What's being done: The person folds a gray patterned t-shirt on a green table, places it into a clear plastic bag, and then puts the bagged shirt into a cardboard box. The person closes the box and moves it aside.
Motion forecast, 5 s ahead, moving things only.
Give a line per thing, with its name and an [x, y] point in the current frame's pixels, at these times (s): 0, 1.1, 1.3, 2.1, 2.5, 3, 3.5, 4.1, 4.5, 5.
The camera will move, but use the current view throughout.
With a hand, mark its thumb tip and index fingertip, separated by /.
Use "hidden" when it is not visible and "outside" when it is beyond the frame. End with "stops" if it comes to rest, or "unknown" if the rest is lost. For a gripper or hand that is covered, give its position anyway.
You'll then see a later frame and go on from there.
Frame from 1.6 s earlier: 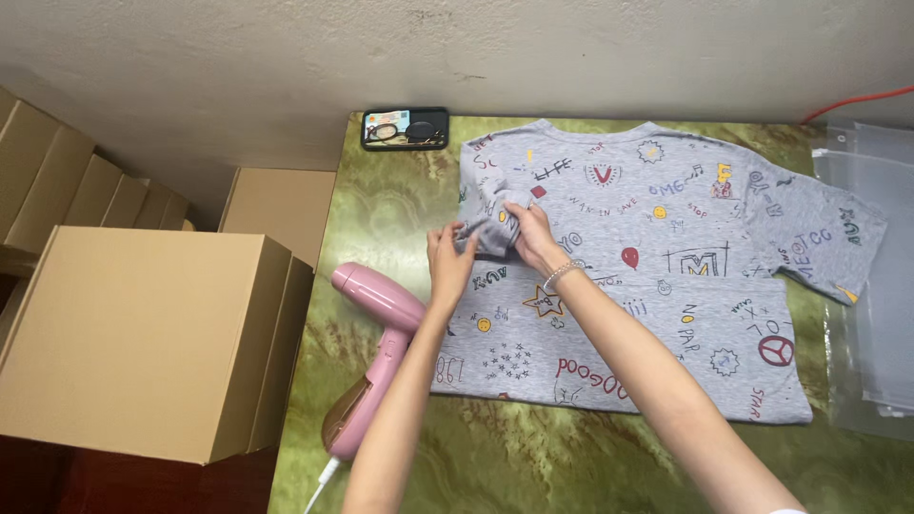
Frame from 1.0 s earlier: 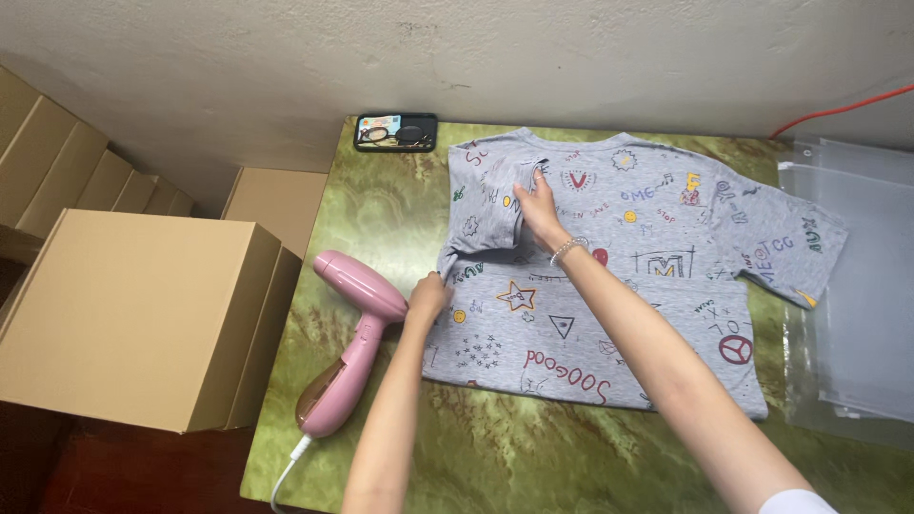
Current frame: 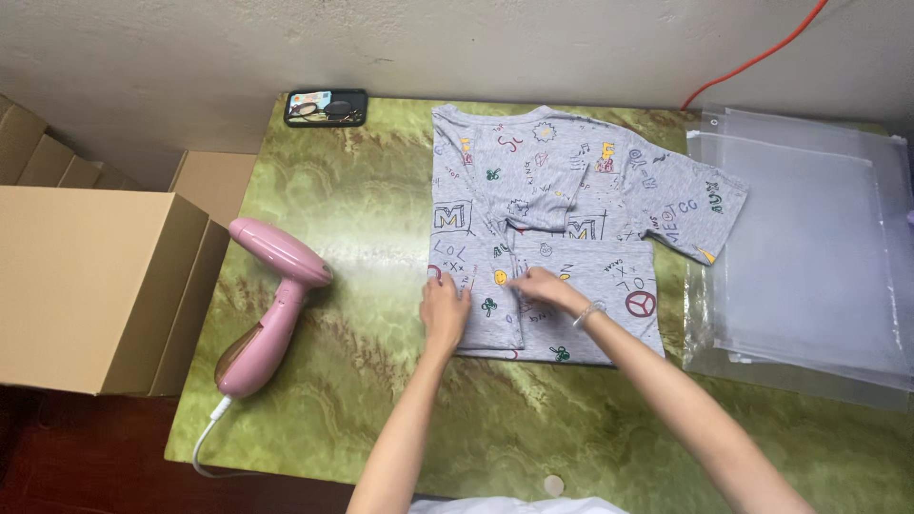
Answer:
gray patterned t-shirt: [557, 233] [548, 239] [547, 237] [551, 240] [550, 241] [550, 242] [550, 242] [549, 240] [540, 266] [527, 301]
left hand: [466, 289]/[451, 284] [436, 338]/[421, 330] [438, 326]/[423, 330] [440, 351]/[419, 328] [419, 345]/[416, 326] [425, 330]/[407, 327] [422, 338]/[411, 328] [432, 297]/[421, 292] [433, 297]/[418, 297] [413, 335]/[398, 324]
right hand: [504, 288]/[515, 294] [494, 332]/[512, 329] [495, 339]/[507, 335] [495, 346]/[509, 340] [496, 347]/[510, 344] [498, 351]/[511, 346] [498, 357]/[512, 351] [484, 317]/[486, 286] [488, 317]/[487, 292] [484, 339]/[481, 334]

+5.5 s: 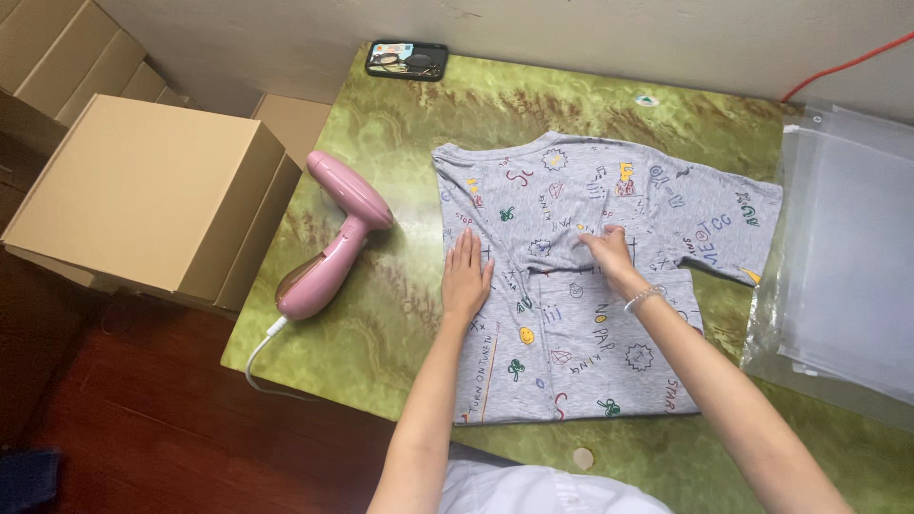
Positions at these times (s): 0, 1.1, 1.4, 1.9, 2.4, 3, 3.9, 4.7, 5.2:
left hand: [492, 261]/[477, 238] [487, 202]/[476, 186] [492, 204]/[480, 187] [491, 204]/[479, 186] [489, 185]/[480, 163] [546, 203]/[539, 180] [622, 224]/[608, 202] [484, 185]/[478, 175] [459, 210]/[446, 201]
right hand: [578, 236]/[606, 227] [599, 214]/[605, 214] [592, 210]/[594, 214] [606, 211]/[617, 210] [613, 205]/[621, 198] [589, 251]/[593, 237] [598, 257]/[620, 237] [517, 254]/[518, 240] [492, 262]/[492, 253]

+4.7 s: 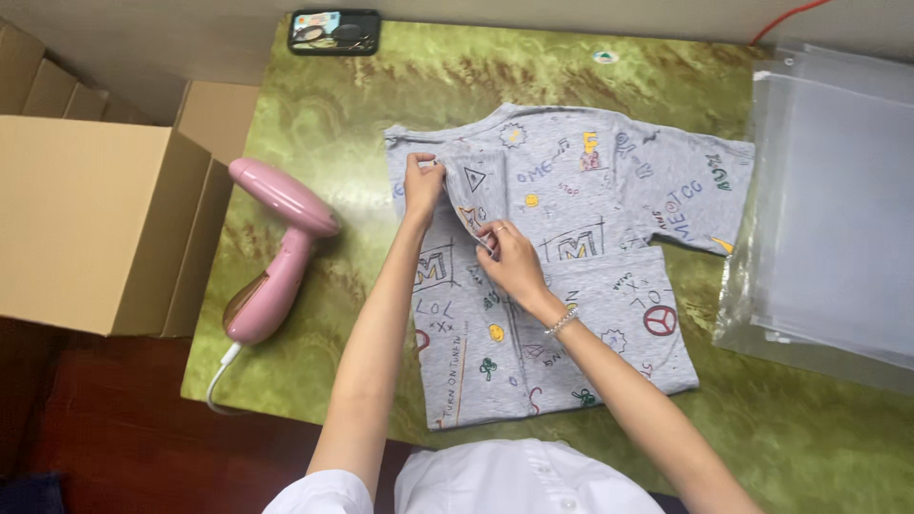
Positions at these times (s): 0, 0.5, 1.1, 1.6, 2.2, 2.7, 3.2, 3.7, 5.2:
gray patterned t-shirt: [543, 260] [540, 258] [539, 257] [536, 251] [521, 236] [523, 241] [523, 248] [520, 246] [497, 235]
left hand: [440, 171]/[433, 160] [417, 201]/[402, 191] [403, 202]/[395, 195] [459, 223]/[449, 195] [459, 198]/[446, 172] [493, 221]/[471, 192] [514, 270]/[493, 239] [588, 299]/[578, 281] [560, 263]/[562, 247]
right hand: [480, 253]/[479, 236] [454, 262]/[454, 252] [441, 283]/[440, 273] [455, 211]/[468, 182] [498, 198]/[518, 168] [556, 269]/[571, 239] [624, 307]/[657, 285] [591, 317]/[612, 299] [650, 121]/[628, 120]

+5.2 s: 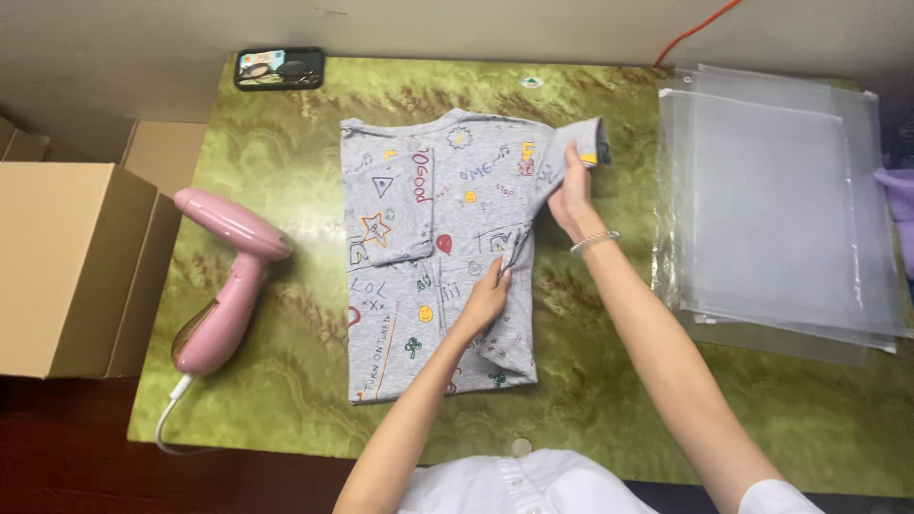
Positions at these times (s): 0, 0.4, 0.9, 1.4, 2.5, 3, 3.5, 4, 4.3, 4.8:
gray patterned t-shirt: [446, 250] [429, 261] [429, 260] [428, 260] [424, 260] [425, 256] [426, 260] [425, 260] [432, 262] [464, 269]
left hand: [506, 271]/[508, 257] [465, 306]/[455, 295] [465, 300]/[447, 297] [454, 277]/[446, 281] [442, 288]/[433, 288] [452, 344]/[442, 324] [444, 338]/[442, 321] [452, 302]/[420, 281] [454, 298]/[428, 276] [469, 296]/[440, 273]
right hand: [570, 137]/[553, 138] [420, 216]/[432, 183] [471, 314]/[472, 281] [476, 302]/[475, 271] [450, 362]/[453, 314] [458, 399]/[448, 331] [465, 409]/[448, 341] [476, 310]/[479, 280] [485, 275]/[488, 257] [527, 281]/[530, 269]

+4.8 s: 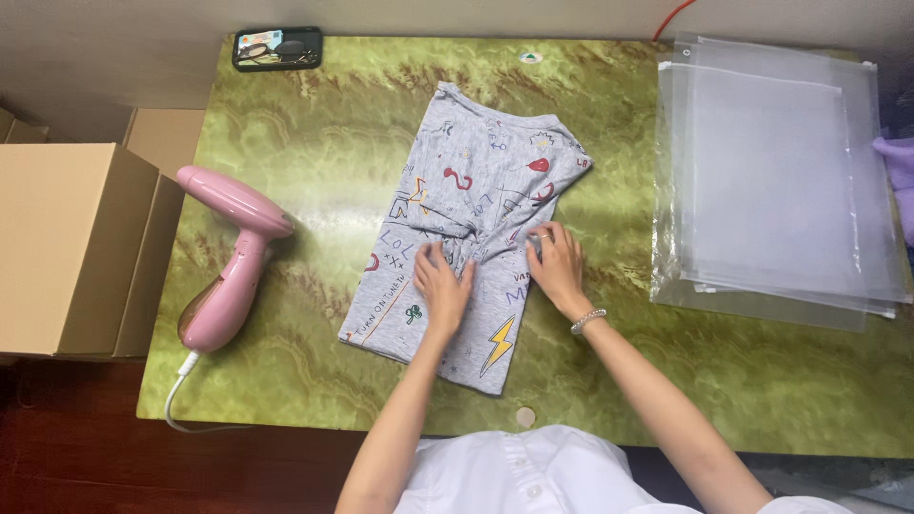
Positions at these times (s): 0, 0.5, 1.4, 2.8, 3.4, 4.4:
gray patterned t-shirt: [466, 237] [461, 256] [443, 286] [439, 283] [441, 282] [434, 278]
left hand: [471, 264]/[441, 241] [461, 287]/[441, 261] [458, 246]/[441, 222] [431, 231]/[415, 223] [457, 199]/[453, 199] [424, 194]/[424, 195]
right hand: [529, 248]/[531, 236] [562, 232]/[575, 207] [539, 251]/[551, 243] [461, 195]/[450, 171] [539, 229]/[544, 211] [557, 232]/[565, 228]

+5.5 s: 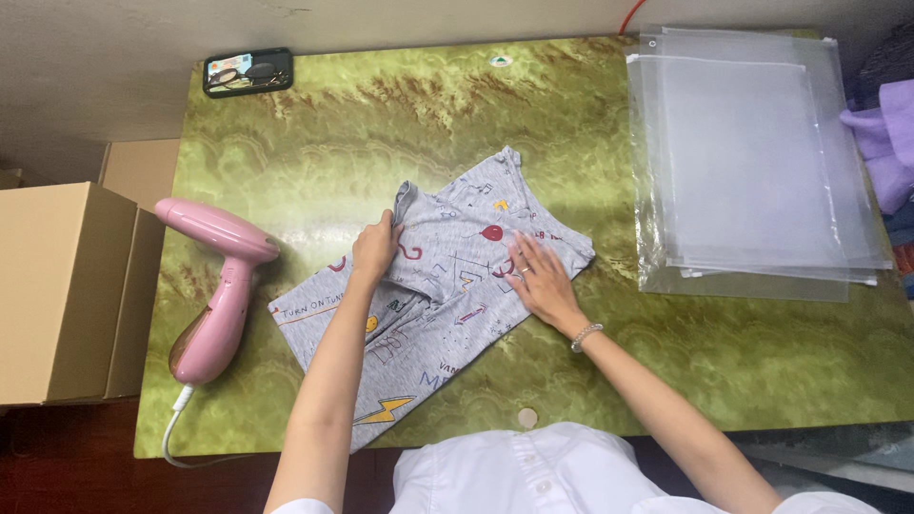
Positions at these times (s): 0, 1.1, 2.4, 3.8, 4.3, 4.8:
gray patterned t-shirt: [431, 293] [431, 279] [433, 285] [447, 255] [481, 247] [479, 251]
left hand: [401, 229]/[392, 225] [482, 290]/[479, 270] [480, 275]/[477, 246] [451, 229]/[423, 217] [437, 288]/[427, 263] [413, 358]/[430, 329]
right hand: [505, 278]/[507, 246] [511, 226]/[509, 228] [476, 269]/[470, 237] [500, 247]/[506, 216] [553, 299]/[563, 268] [585, 315]/[565, 293]

